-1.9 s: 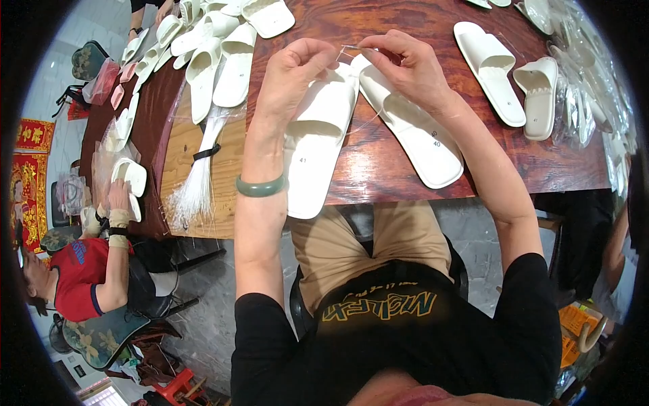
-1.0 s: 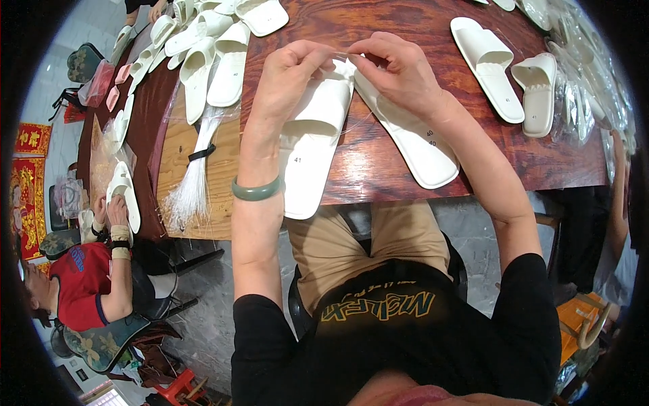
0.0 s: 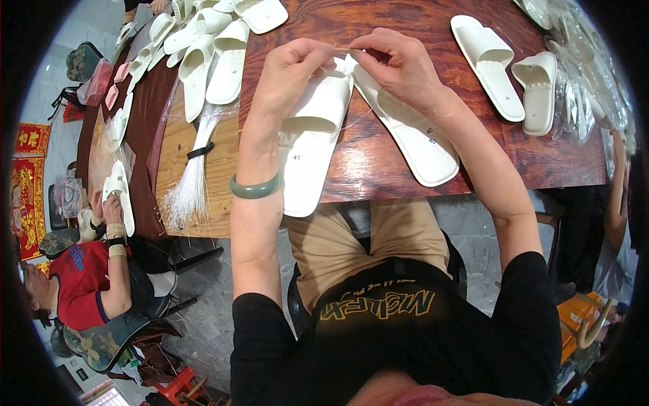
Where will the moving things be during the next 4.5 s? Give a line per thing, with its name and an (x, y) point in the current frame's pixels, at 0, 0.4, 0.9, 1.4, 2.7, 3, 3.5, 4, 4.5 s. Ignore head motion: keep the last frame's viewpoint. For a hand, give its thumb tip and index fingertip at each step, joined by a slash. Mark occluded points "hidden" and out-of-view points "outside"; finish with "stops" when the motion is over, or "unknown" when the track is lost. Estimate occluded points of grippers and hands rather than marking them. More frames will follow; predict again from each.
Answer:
white slipper: (313, 137) (313, 137) (313, 137) (313, 137) (331, 113) (289, 104) (159, 121) (168, 132) (168, 132)
white slipper: (407, 126) (407, 126) (407, 126) (407, 126) (396, 106) (352, 100) (186, 97) (192, 113) (192, 113)
white slipper: (487, 66) (487, 66) (487, 66) (487, 66) (487, 66) (487, 66) (487, 66) (487, 66) (450, 52)
white slipper: (536, 91) (536, 91) (536, 91) (536, 91) (536, 91) (536, 91) (536, 91) (536, 91) (503, 92)
left hand: (326, 48)/(334, 52) (327, 48)/(333, 53) (324, 46)/(332, 50) (326, 47)/(333, 52) (368, 76)/(350, 95) (319, 75)/(307, 94) (155, 95)/(152, 117) (194, 81)/(189, 85) (418, 65)/(375, 46)
right hand: (358, 55)/(355, 48) (358, 56)/(354, 48) (356, 57)/(352, 49) (355, 55)/(351, 46) (403, 14)/(397, 26) (404, 20)/(399, 31) (377, 33)/(381, 43) (497, 50)/(484, 24) (480, 51)/(474, 35)

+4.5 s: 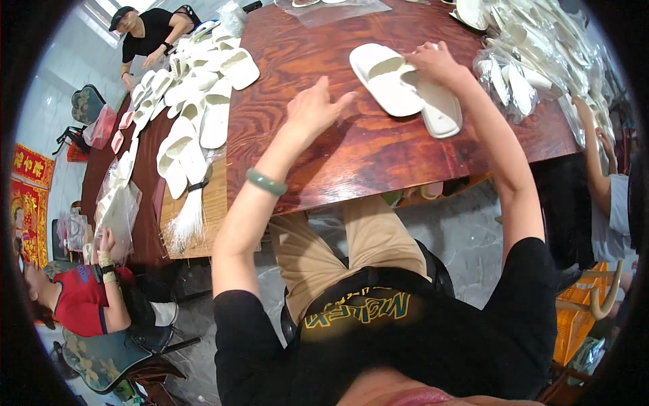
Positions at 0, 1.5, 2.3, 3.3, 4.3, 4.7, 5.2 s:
white slipper: (385, 79) (304, 110) (319, 116) (323, 117) (324, 118) (312, 115) (307, 118)
white slipper: (437, 99) (360, 132) (369, 101) stops
left hand: (354, 95)/(324, 89) (300, 127)/(292, 142) (295, 102)/(284, 89) (295, 96)/(290, 88) (303, 113)/(300, 94) (299, 102)/(287, 97) (312, 130)/(315, 127)
right hand: (415, 71)/(409, 59) (346, 96)/(332, 80) (333, 166)/(330, 159) (332, 163)/(333, 156) (339, 144)/(336, 143) (323, 130)/(325, 122) (327, 129)/(327, 125)

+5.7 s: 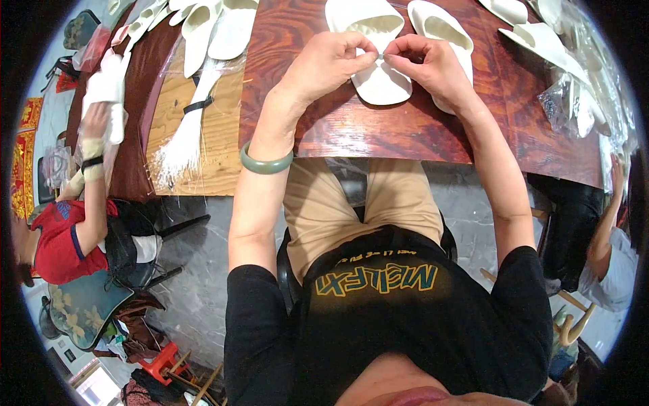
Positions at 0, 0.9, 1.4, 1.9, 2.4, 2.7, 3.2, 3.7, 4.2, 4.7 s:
white slipper: (370, 43) (371, 46) (361, 78) (370, 84) stops
white slipper: (444, 49) (444, 49) (424, 69) (428, 72) stops
thin plastic tie: hidden hidden hidden (379, 139) (383, 146) (331, 68) (368, 10) (362, 5) (396, 17) (363, 2)
left hand: (373, 55)/(371, 57) (356, 32)/(327, 35) (340, 65)/(318, 58) (361, 129)/(342, 67) (368, 166)/(362, 160) (350, 138)/(338, 140) (358, 67)/(347, 75) (364, 68)/(356, 68) (389, 16)/(391, 18) (372, 2)/(385, 8)
right hand: (390, 61)/(387, 54) (401, 79)/(379, 66) (445, 65)/(442, 33) (377, 147)/(375, 129) (423, 91)/(424, 86) (381, 55)/(385, 46) (377, 10)/(379, 9) (364, 0)/(365, 1) (407, 16)/(401, 0) (378, 50)/(361, 37)

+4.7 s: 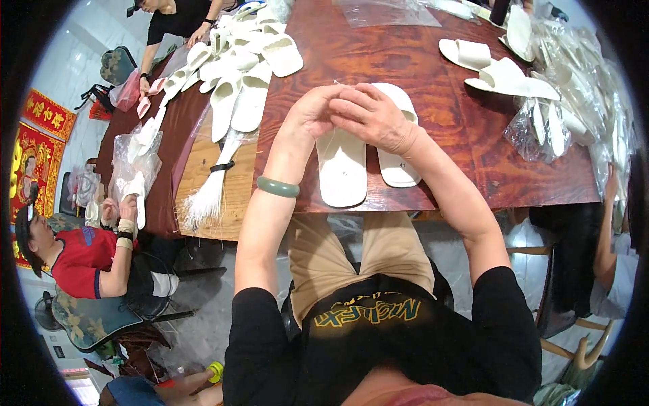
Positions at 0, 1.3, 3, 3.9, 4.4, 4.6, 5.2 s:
thin plastic tie: (337, 86) (381, 89) (354, 74) (354, 73) (356, 74) stops
left hand: (345, 85)/(355, 87) (385, 94)/(388, 99) (347, 68)/(351, 70) (348, 71)/(354, 74) (350, 73)/(356, 77) (350, 74)/(355, 77) (357, 73)/(360, 78)
right hand: (349, 124)/(335, 116) (400, 123)/(407, 127) (362, 76)/(361, 72) (361, 76)/(360, 71) (361, 76)/(362, 71) (359, 74)/(361, 72) (366, 76)/(365, 72)

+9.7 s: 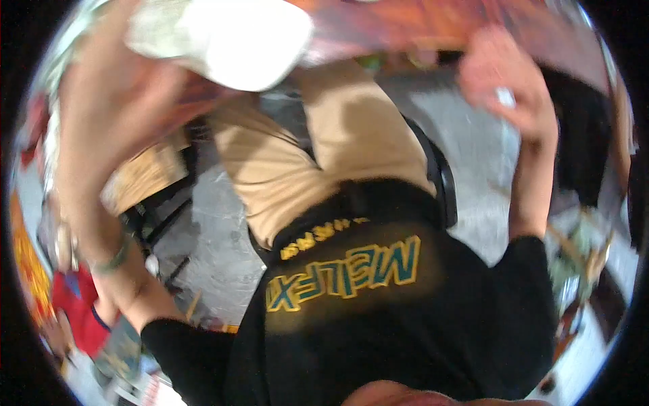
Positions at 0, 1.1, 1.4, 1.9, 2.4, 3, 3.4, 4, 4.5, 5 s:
white slipper: hidden (71, 102) hidden hidden hidden hidden (87, 61) hidden hidden hidden
white slipper: hidden (97, 43) hidden hidden hidden hidden (115, 23) hidden hidden hidden
pair of pink slippers: hidden hidden hidden hidden hidden hidden hidden hidden (491, 134) (504, 139)
right hand: (487, 108)/(483, 93) (432, 124)/(433, 124) (442, 121)/(442, 120) (408, 105)/(409, 106) (424, 49)/(421, 41) outside unknown

